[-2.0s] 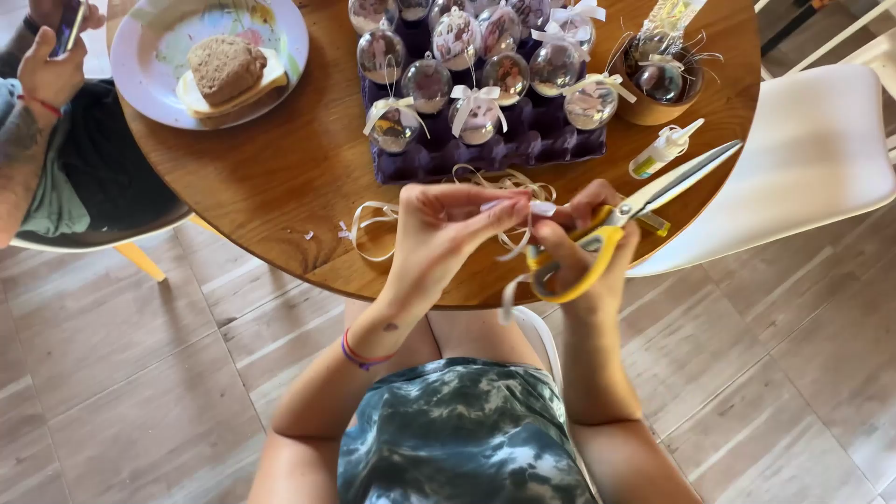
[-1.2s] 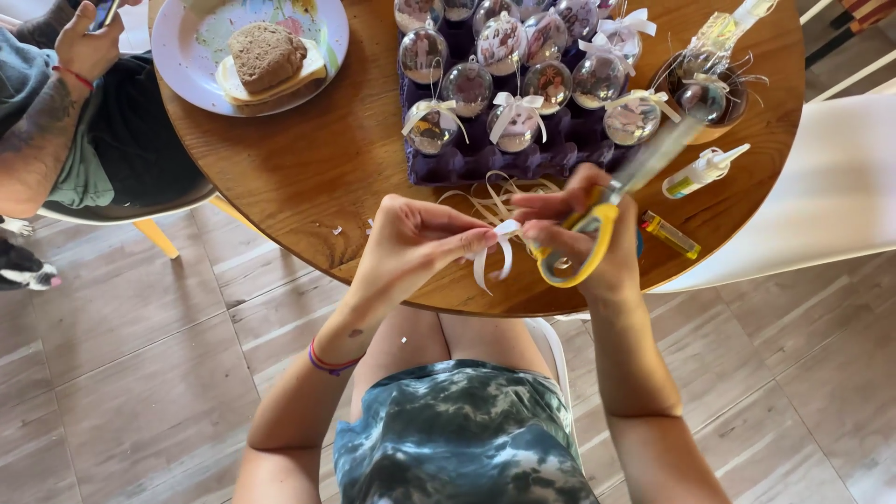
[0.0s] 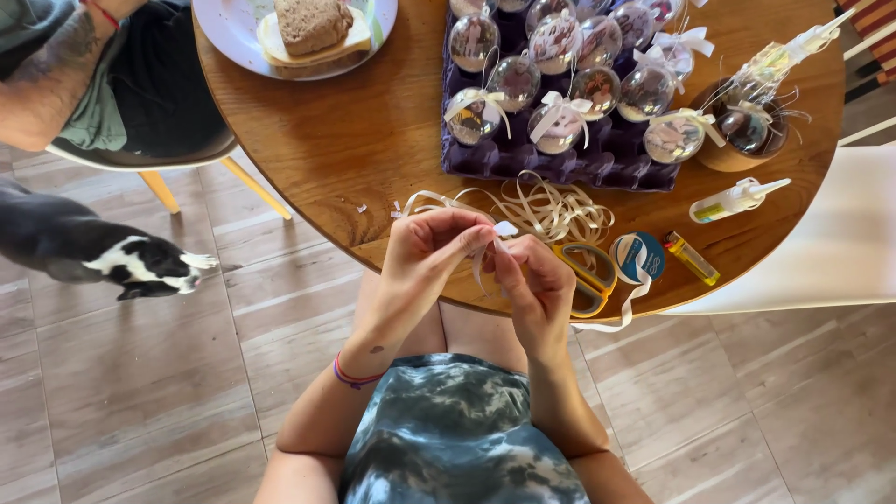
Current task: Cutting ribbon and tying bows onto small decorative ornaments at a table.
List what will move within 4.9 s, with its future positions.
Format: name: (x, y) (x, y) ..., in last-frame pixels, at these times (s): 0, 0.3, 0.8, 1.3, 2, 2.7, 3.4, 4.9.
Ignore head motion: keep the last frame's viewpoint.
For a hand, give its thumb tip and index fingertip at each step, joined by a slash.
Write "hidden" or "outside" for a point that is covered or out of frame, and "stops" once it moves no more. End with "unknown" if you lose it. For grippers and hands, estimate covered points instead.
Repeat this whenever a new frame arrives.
small white ribbon bow: (501, 232) (501, 234) (519, 253) (508, 257) (506, 242) stops
left hand: (501, 230)/(506, 227) (496, 229)/(498, 231) (509, 251)/(511, 241) (502, 247)/(510, 246) (495, 243)/(495, 231) (490, 245)/(491, 232) (493, 238)/(495, 228) (494, 256)/(491, 246)
right hand: (501, 252)/(496, 283) (497, 260)/(492, 280) (529, 267)/(518, 287) (514, 282)/(511, 293) (474, 299)/(499, 284) (479, 260)/(487, 253) (476, 261)/(496, 255) (514, 236)/(511, 242)

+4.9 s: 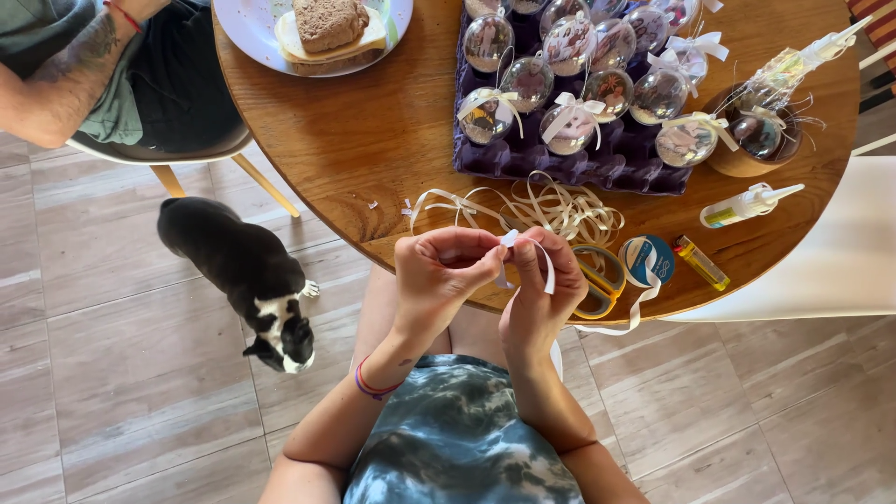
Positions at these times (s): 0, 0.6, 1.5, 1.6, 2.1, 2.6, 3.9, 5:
small white ribbon bow: (511, 241) (525, 259) (524, 264) (524, 263) (524, 251) (529, 243) (536, 248) (523, 242)
left hand: (506, 254)/(503, 244) (514, 264)/(517, 252) (515, 264)/(488, 302) (507, 262)/(484, 305) (511, 268)/(503, 219) (521, 249)/(522, 240) (545, 248)/(544, 237) (523, 251)/(520, 237)
right hand: (526, 235)/(522, 241) (546, 266)/(546, 238) (536, 247)/(533, 251) (537, 247)/(534, 249) (544, 242)/(541, 241) (525, 252)/(547, 223) (527, 260)/(573, 241) (533, 243)/(532, 240)

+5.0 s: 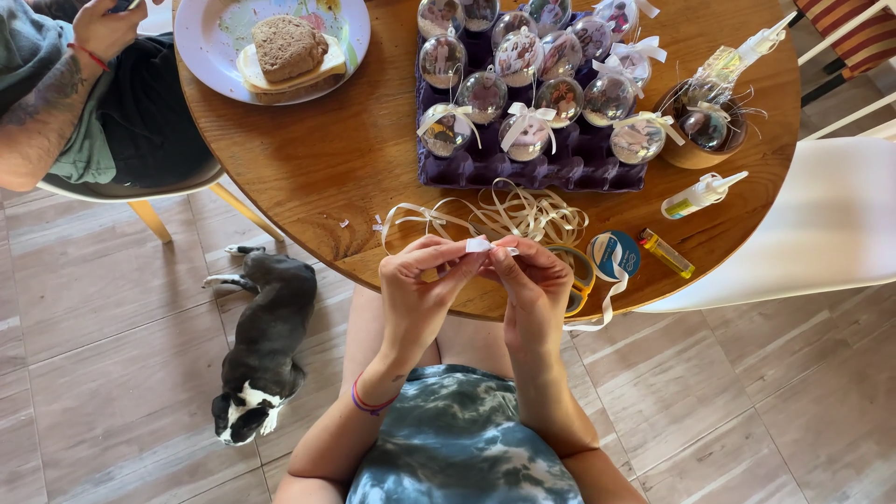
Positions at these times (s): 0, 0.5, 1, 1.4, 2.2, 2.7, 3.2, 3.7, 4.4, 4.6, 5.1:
yellow-handled scissors: (574, 272) (574, 272) (574, 272) (574, 272) (537, 267) (541, 265) (597, 287) (605, 227) (613, 305) (604, 282) (584, 255)
small white ribbon bow: (486, 246) (487, 250) (475, 241) (477, 232) (500, 218) (486, 204) (501, 190) (509, 241) (494, 224) (488, 222) (474, 217)
left hand: (484, 255)/(480, 242) (493, 261)/(486, 247) (481, 239)/(477, 232) (484, 228)/(478, 222) (505, 222)/(493, 208) (491, 208)/(479, 194) (497, 189)/(492, 185) (518, 237)/(508, 229) (499, 224)/(490, 217) (489, 219)/(483, 212) (469, 216)/(466, 213)
right hand: (496, 246)/(496, 244) (493, 252)/(496, 244) (476, 256)/(499, 243) (470, 258)/(508, 256) (554, 290)/(553, 240) (554, 285)/(554, 227) (541, 294)/(578, 265) (524, 222)/(573, 231) (513, 278)/(583, 291) (529, 237)/(583, 273) (515, 243)/(547, 261)

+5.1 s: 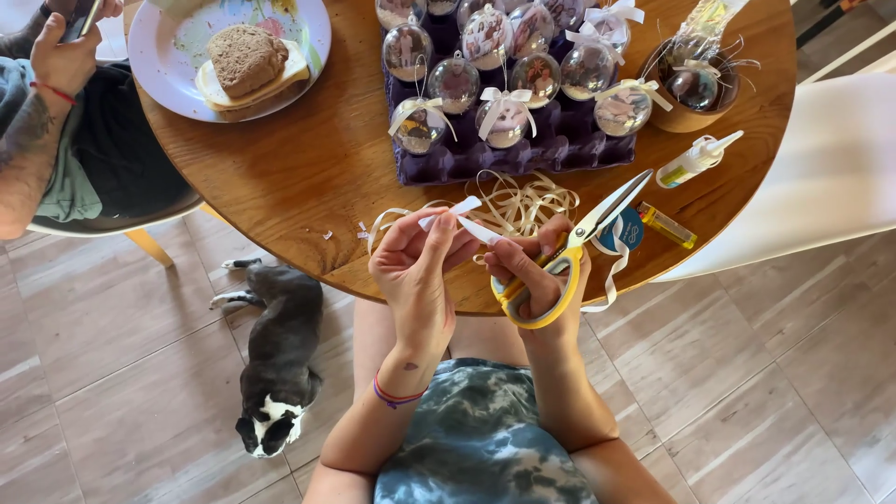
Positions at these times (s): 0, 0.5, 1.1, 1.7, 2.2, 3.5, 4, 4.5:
yellow-handled scissors: (574, 244) (571, 285) (518, 299) (524, 303) (530, 302) (530, 307) (567, 332) (519, 324)
small white ribbon bow: (455, 216) (453, 209) (462, 217) (466, 222) (469, 224) (484, 225) (488, 225) (503, 232)
left hand: (448, 216)/(446, 213) (446, 211)/(443, 206) (460, 217)/(450, 214) (463, 221)/(456, 217) (466, 223)/(459, 219) (482, 224)/(475, 220) (485, 226)/(477, 221) (498, 227)/(491, 223)
right hand: (501, 239)/(537, 252) (544, 293)/(544, 303) (494, 312)/(494, 318) (497, 317)/(501, 329) (510, 312)/(505, 325) (507, 311)/(503, 331) (569, 346)/(546, 350) (503, 338)/(506, 343)

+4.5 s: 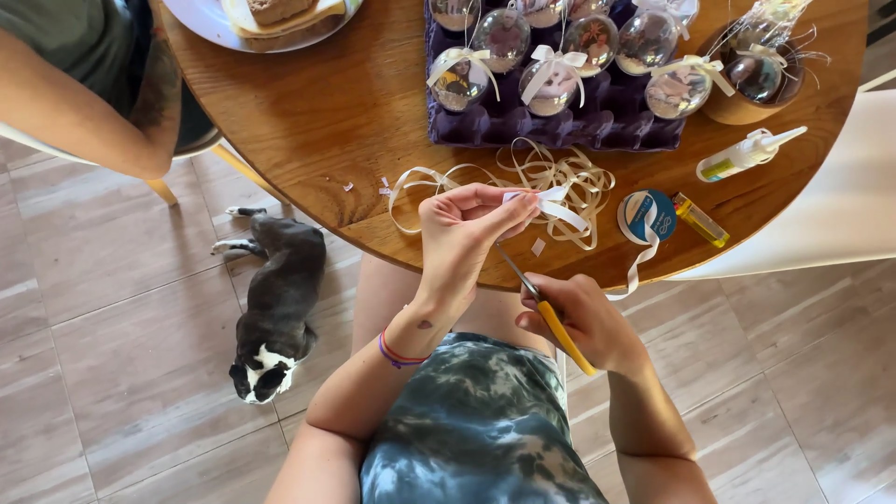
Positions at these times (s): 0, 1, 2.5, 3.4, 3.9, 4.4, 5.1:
yellow-handled scissors: (540, 301) (537, 288) (567, 231) stops
small white ribbon bow: (540, 202) (541, 195) (552, 200) (538, 209) (556, 214) (550, 218) (557, 222)
left hand: (537, 195)/(528, 191) (538, 191)/(532, 186) (553, 201)/(546, 192) (512, 226)/(506, 211) (525, 238)/(521, 218) (510, 227)/(508, 210) (509, 221)/(517, 224)
right hand: (521, 314)/(522, 319) (515, 303)/(524, 309) (548, 207)/(562, 165) (565, 198)/(570, 199) (592, 201)/(595, 203) (588, 202)/(592, 206) (596, 205)/(598, 214)

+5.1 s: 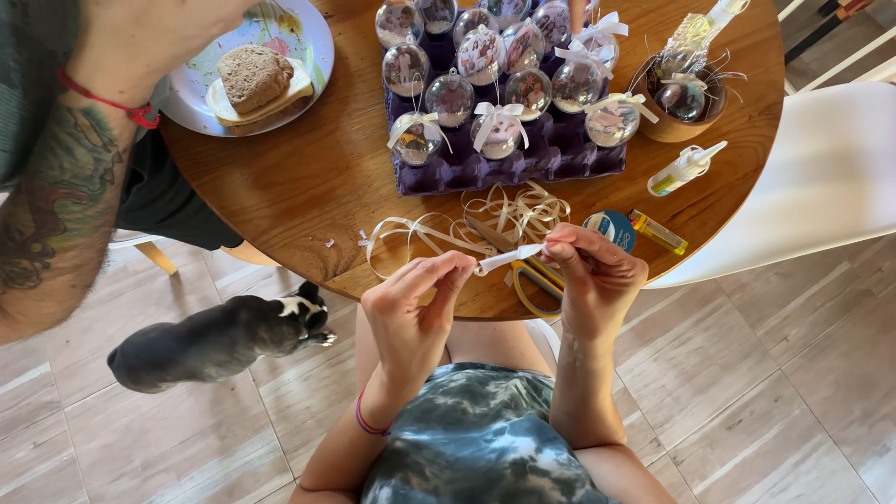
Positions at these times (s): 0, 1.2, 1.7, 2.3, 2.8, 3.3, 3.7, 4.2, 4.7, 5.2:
yellow-handled scissors: (519, 262) (519, 262) (528, 258) (565, 257) (544, 314) (512, 317) (503, 313) (497, 310) (494, 305) (516, 275)
small white ribbon bow: (512, 256) (485, 247) (473, 229) (443, 215) (458, 206) (487, 218) (489, 225) (488, 226) (488, 223) (512, 190)
left hand: (466, 262)/(472, 264) (478, 257)/(480, 243) (466, 240)/(464, 224) (437, 223)/(436, 206) (450, 211)/(451, 200) (478, 217)/(478, 207) (477, 226)/(482, 217) (476, 226)/(481, 217) (476, 224)/(482, 215) (500, 192)/(504, 181)
right hand: (549, 235)/(552, 243) (554, 257)/(553, 236) (541, 284)/(543, 233) (554, 255)/(575, 235) (528, 337)/(512, 325) (490, 348)/(509, 330) (497, 340)/(506, 340) (486, 330)/(496, 336) (485, 325)/(496, 332) (500, 287)/(515, 293)

